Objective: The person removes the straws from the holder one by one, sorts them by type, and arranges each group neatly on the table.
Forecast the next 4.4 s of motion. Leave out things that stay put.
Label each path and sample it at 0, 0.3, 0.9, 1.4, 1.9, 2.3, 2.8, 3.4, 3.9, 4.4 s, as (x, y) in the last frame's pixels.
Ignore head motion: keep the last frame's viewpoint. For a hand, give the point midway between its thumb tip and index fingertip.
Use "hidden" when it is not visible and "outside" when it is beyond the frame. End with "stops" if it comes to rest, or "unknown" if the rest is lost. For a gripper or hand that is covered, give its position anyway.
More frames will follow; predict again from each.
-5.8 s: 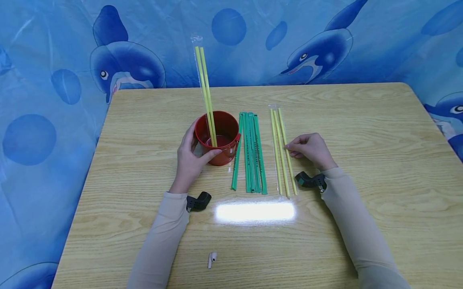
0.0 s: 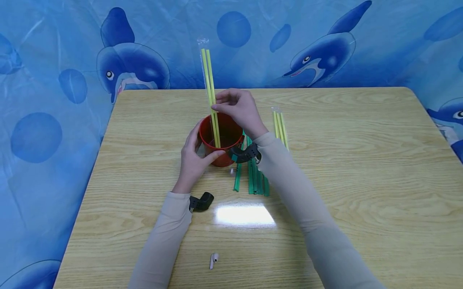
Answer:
yellow straw in clear wrapper: (213, 98) (213, 98) (215, 94) (223, 88) (256, 77) (287, 81) (308, 85) (325, 93) (332, 95) (329, 113)
right hand: (217, 102) (216, 102) (218, 98) (225, 95) (255, 88) (281, 90) (302, 91) (319, 95) (328, 101) (331, 114)

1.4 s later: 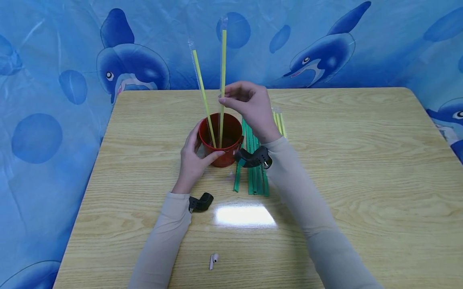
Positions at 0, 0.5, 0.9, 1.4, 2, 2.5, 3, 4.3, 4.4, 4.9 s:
yellow straw in clear wrapper: (223, 88) (256, 77) (286, 82) (308, 86) (325, 93) (332, 95) (329, 114) (316, 149) (315, 149) (305, 152)
right hand: (224, 96) (254, 89) (281, 91) (302, 91) (319, 96) (328, 101) (330, 114) (318, 136) (316, 137) (308, 138)

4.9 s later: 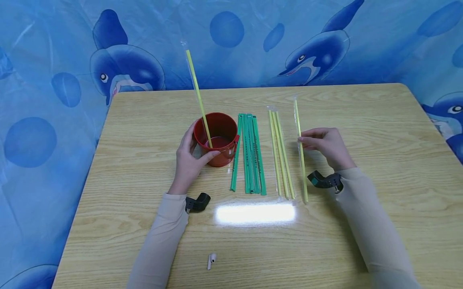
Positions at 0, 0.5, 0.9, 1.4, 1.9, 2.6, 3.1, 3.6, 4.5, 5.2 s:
yellow straw in clear wrapper: (301, 150) (293, 152) (293, 153) (293, 155) (287, 142) stops
right hand: (304, 136) (298, 138) (295, 140) (295, 141) (297, 139) (290, 131) (278, 123) (251, 112) (214, 100) (204, 105)

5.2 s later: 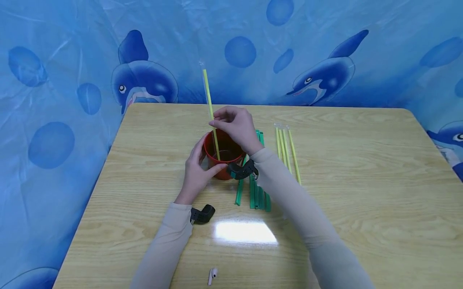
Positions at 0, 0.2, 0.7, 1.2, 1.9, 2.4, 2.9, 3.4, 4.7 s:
yellow straw in clear wrapper: (211, 115) (211, 114) (212, 115) (217, 112) (230, 104) (240, 98) (267, 90) (322, 88) (335, 140)
right hand: (215, 120) (215, 120) (215, 122) (218, 119) (230, 110) (238, 107) (261, 102) (311, 100) (336, 141)

